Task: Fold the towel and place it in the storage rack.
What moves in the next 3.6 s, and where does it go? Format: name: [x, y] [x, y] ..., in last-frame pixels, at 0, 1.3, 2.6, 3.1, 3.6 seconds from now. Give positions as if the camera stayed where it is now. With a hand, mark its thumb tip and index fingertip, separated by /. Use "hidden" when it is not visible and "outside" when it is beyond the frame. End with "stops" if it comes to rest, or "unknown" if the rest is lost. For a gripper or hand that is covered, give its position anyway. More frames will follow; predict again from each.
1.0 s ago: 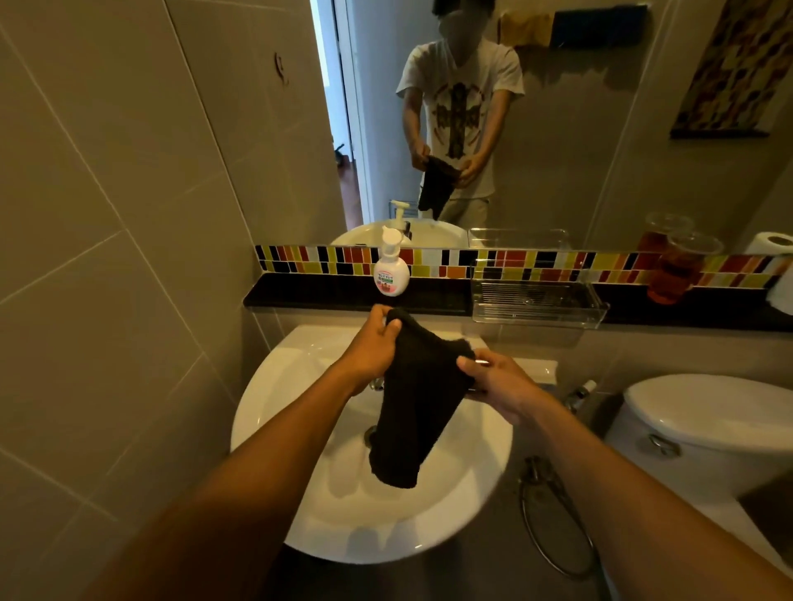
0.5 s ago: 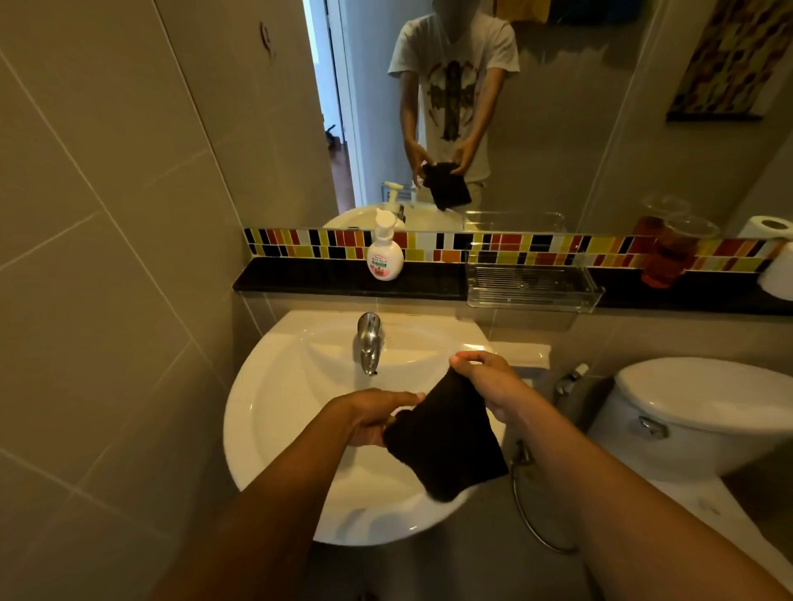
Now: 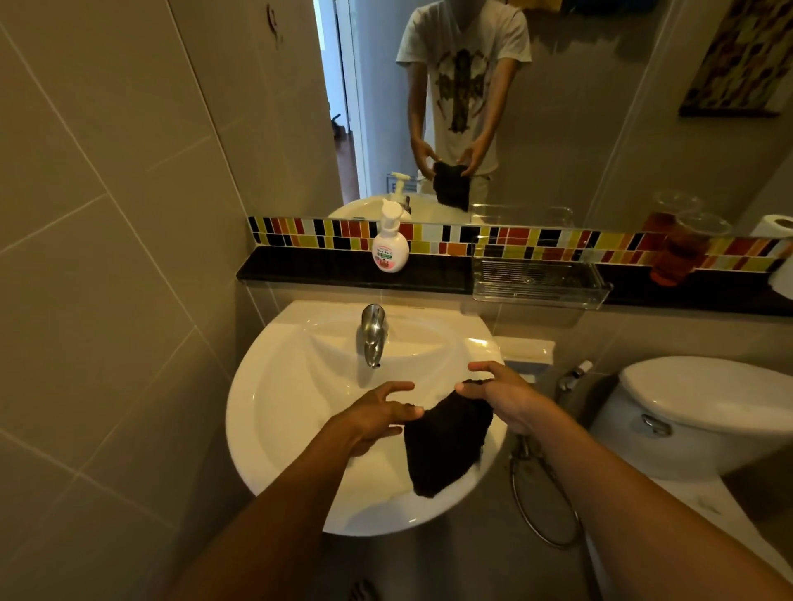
black towel: [445, 440] [442, 421] [501, 366] [528, 281] [528, 231]
left hand: [423, 416]/[418, 390] [415, 410]/[418, 387] [466, 334]/[467, 326] [493, 253]/[494, 252] [502, 205]/[506, 203]
right hand: [455, 394]/[462, 371] [477, 383]/[466, 380] [539, 344]/[529, 341] [564, 259]/[567, 263] [562, 209]/[561, 215]

